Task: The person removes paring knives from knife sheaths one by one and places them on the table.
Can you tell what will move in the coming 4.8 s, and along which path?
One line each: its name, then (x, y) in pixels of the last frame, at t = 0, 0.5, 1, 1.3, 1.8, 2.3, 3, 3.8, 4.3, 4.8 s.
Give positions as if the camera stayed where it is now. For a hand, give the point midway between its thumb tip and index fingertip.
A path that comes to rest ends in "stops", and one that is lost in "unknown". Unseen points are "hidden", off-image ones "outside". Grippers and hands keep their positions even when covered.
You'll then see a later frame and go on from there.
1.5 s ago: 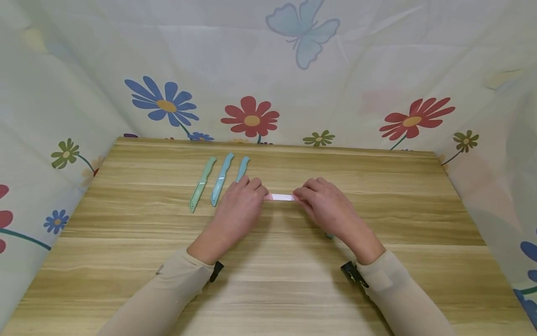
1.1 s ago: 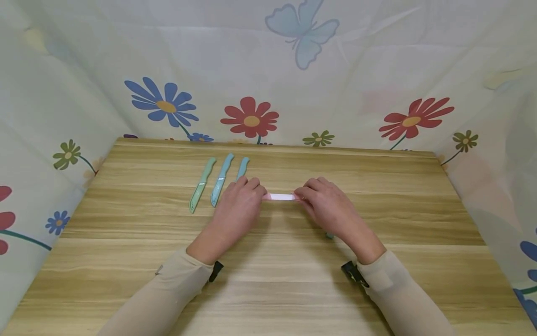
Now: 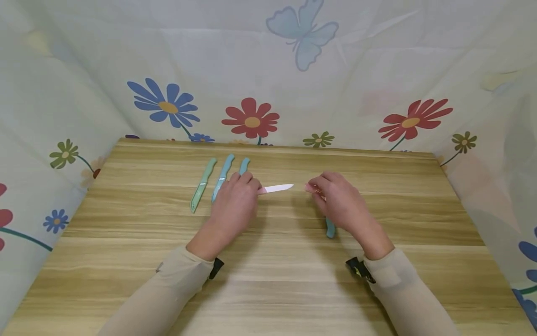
pink paring knife: (263, 190) (274, 191) (292, 193) (303, 196) (307, 191) (304, 187) (304, 200) (297, 198) stops
pink knife sheath: (310, 189) (319, 191) (319, 192) hidden hidden hidden hidden (312, 212) stops
left hand: (256, 190) (264, 193) (282, 194) (290, 198) (297, 199) (296, 200) (295, 199) (277, 189) (264, 184) (246, 173)
right hand: (303, 190) (307, 189) (308, 188) (310, 193) (309, 201) (308, 204) (308, 195) (299, 189) (289, 188) (278, 189)

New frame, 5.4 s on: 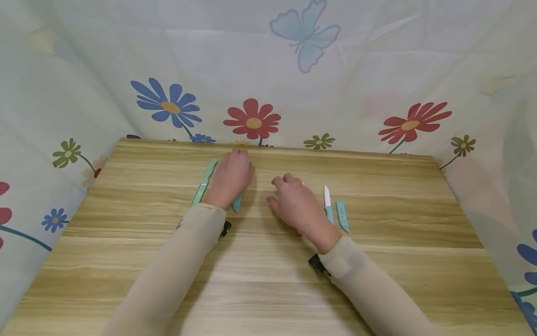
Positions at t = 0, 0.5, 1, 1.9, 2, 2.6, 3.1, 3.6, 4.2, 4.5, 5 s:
blue paring knife: hidden hidden hidden (248, 180) (248, 180) (253, 174) (261, 178) (267, 179) (273, 187) stops
blue knife sheath: (237, 203) (238, 200) (244, 197) (253, 192) (254, 191) (262, 188) (273, 189) (283, 188) (290, 190) stops
left hand: (244, 165) (243, 164) (241, 161) (241, 163) (241, 164) (243, 157) (243, 153) (242, 162) (246, 179) stops
right hand: (266, 190) (265, 192) (260, 192) (254, 204) (255, 204) (262, 198) (270, 194) (281, 193) (291, 192) stops

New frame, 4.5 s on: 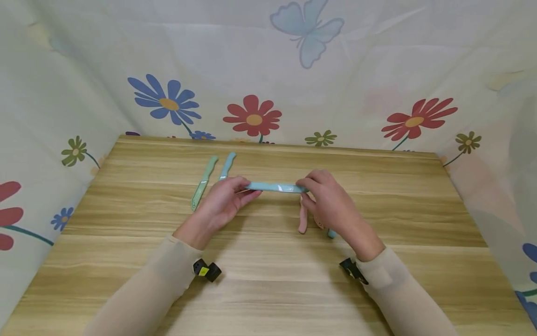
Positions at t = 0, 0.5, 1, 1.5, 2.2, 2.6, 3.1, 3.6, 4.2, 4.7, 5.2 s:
left hand: (247, 181) (246, 179) (251, 173) (262, 182) (263, 186) (261, 186) stops
right hand: (294, 191) (294, 190) (295, 189) (294, 188) (292, 190) (292, 190) (281, 187) (279, 191) stops

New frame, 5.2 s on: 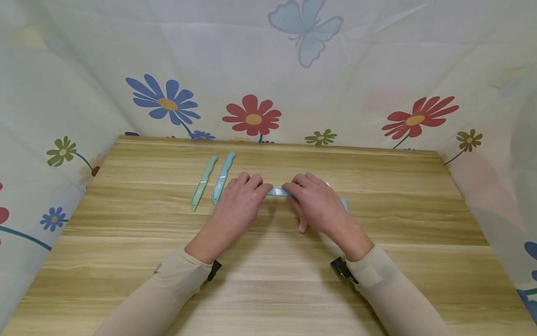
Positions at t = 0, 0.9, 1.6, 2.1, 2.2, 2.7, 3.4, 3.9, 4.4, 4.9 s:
blue paring knife: (274, 191) (273, 191) (270, 193) (266, 192) (266, 190) (264, 188) (259, 192) (257, 189) (255, 186) (253, 183)
blue knife sheath: (284, 192) (286, 192) (286, 193) (288, 191) (288, 191) (290, 190) (291, 190) (293, 188) (295, 187) (299, 186)
left hand: (260, 190) (259, 191) (258, 190) (255, 187) (255, 187) (253, 186) (251, 186) (250, 185) stops
right hand: (281, 194) (281, 193) (282, 194) (283, 193) (283, 193) (284, 192) (285, 192) (288, 191) (291, 187) (291, 187)

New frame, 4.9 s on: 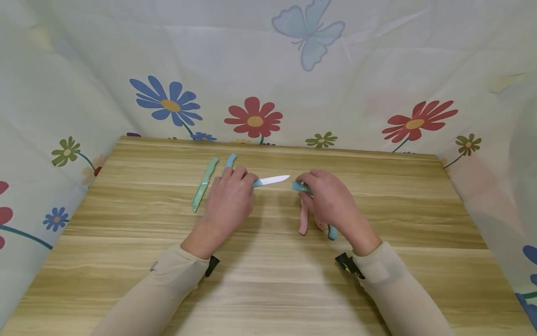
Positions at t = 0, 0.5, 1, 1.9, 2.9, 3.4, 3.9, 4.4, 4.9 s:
blue paring knife: (259, 182) (268, 186) (275, 193) (284, 193) (278, 214) stops
blue knife sheath: (300, 188) (302, 191) (297, 201) (294, 221) (291, 217) stops
blue knife sheath: (222, 191) (222, 191) (222, 191) (222, 191) (222, 191) (222, 191) (222, 191) (227, 193) (232, 194)
left hand: (249, 184) (254, 190) (262, 195) (273, 201) (264, 193) (244, 168) (229, 157) stops
right hand: (293, 189) (288, 188) (283, 193) (285, 205) (279, 191) (271, 190) (262, 189) (256, 189) (249, 189)

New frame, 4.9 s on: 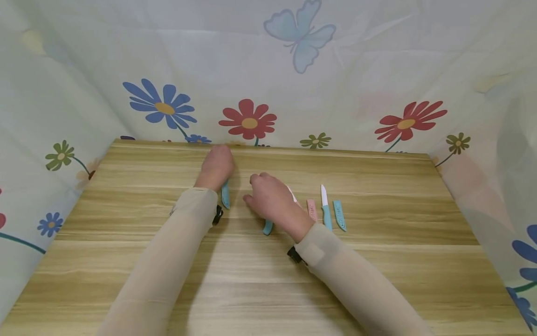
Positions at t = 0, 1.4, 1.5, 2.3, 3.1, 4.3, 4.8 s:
blue paring knife: hidden (230, 177) (231, 177) (239, 173) (251, 171) (276, 182) (275, 183)
blue knife sheath: (226, 195) (230, 186) (231, 186) (244, 186) (264, 185) (294, 184) (293, 183)
left hand: (222, 161) (221, 166) (222, 167) (227, 156) (230, 148) (251, 176) (248, 177)
right hand: (245, 190) (237, 199) (238, 198) (248, 193) (262, 186) (292, 184) (294, 187)

